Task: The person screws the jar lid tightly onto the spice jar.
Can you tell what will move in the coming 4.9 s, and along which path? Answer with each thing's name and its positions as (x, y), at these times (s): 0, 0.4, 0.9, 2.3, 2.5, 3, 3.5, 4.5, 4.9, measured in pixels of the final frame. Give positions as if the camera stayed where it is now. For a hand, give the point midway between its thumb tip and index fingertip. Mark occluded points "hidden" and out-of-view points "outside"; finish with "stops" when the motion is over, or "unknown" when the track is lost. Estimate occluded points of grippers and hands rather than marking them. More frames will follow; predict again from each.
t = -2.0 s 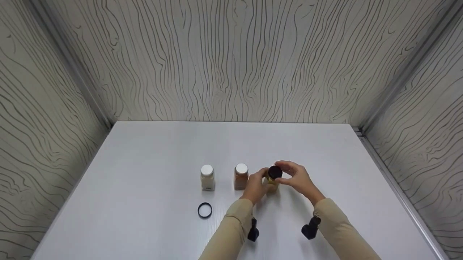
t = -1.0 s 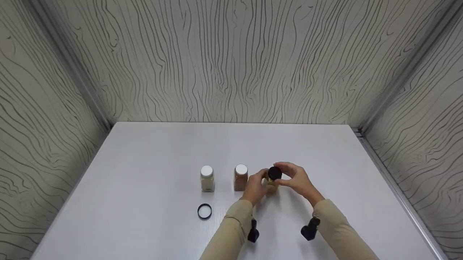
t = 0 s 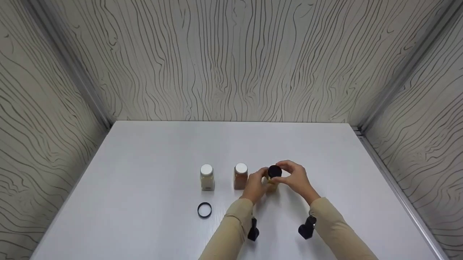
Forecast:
left hand: (278, 181) (278, 182) (277, 182) (276, 180) (276, 180) (273, 184) (270, 188) (261, 195) (255, 196)
right hand: (278, 178) (279, 178) (278, 178) (279, 177) (281, 177) (283, 176) (282, 180) (274, 188) (271, 192)

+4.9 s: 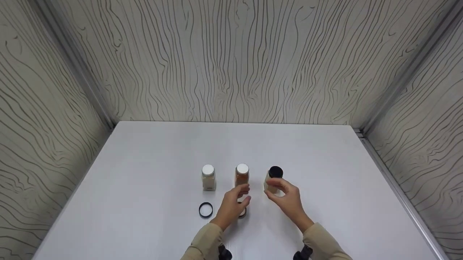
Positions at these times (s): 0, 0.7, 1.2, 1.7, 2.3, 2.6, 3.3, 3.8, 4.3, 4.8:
left hand: (256, 197) (246, 195) (241, 192) (240, 187) (242, 181) (243, 179) (247, 178) stops
right hand: (272, 192) (263, 198) (257, 205) (252, 210) (247, 212) stops

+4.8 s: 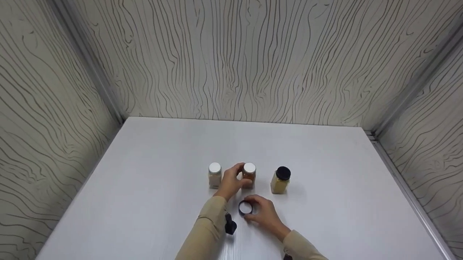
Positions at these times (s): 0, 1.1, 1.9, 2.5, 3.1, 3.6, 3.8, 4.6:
black jar lid: (245, 207) (248, 203) (250, 197) (252, 195) (254, 194) (252, 193) (253, 191) (257, 186)
right hand: (250, 213) (252, 208) (254, 202) (256, 200) (258, 200) (257, 200) (257, 197) (263, 192)

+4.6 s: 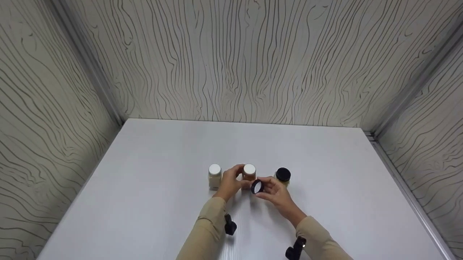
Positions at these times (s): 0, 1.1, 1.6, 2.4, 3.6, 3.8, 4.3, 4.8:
black jar lid: (258, 187) (259, 183) (260, 181) (261, 179) (259, 175) (258, 174) (255, 171) (252, 170)
right hand: (263, 193) (262, 190) (264, 188) (264, 186) (263, 181) (261, 179) (260, 177) (256, 175)

